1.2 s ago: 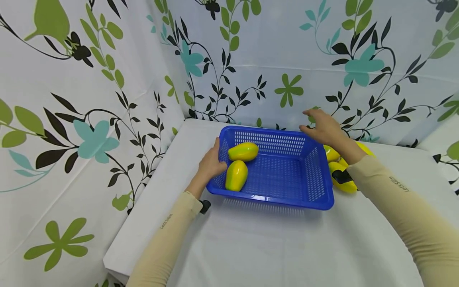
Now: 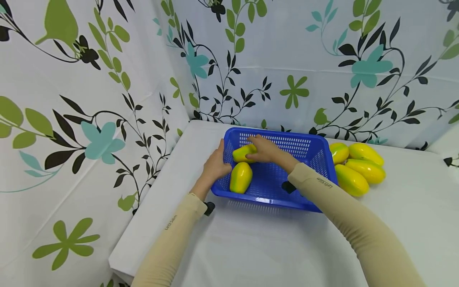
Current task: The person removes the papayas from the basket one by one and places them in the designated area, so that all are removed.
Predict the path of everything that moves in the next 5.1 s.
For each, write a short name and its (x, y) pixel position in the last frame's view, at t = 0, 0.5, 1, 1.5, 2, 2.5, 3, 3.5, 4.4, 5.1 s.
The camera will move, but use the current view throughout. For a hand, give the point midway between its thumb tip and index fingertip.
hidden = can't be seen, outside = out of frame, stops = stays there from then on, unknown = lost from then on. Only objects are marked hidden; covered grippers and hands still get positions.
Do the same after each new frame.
yellow-green papaya: (245, 153) (242, 155) (244, 155) (257, 149) (284, 145) (320, 150) (363, 169) (386, 191) (381, 195) (376, 199)
right hand: (242, 148) (237, 154) (238, 155) (251, 149) (279, 144) (315, 148) (355, 167) (377, 188) (374, 192) (373, 187)

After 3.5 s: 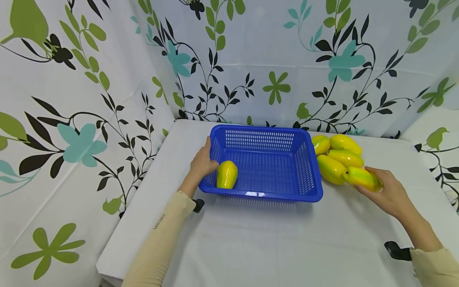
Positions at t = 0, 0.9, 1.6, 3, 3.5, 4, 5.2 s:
yellow-green papaya: (362, 179) (359, 183) (354, 186) stops
right hand: (355, 176) (353, 180) (351, 176) (284, 146) (257, 141) (236, 143) (214, 166)

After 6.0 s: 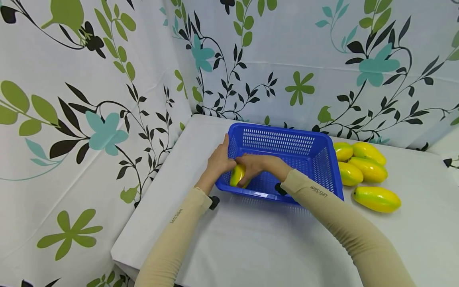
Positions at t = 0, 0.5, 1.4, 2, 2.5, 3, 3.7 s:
yellow-green papaya: (239, 174) (249, 170) (296, 151) (343, 161) (364, 177) (354, 186) hidden
right hand: (231, 175) (241, 169) (288, 152) (336, 158) (358, 174) (345, 185) unknown

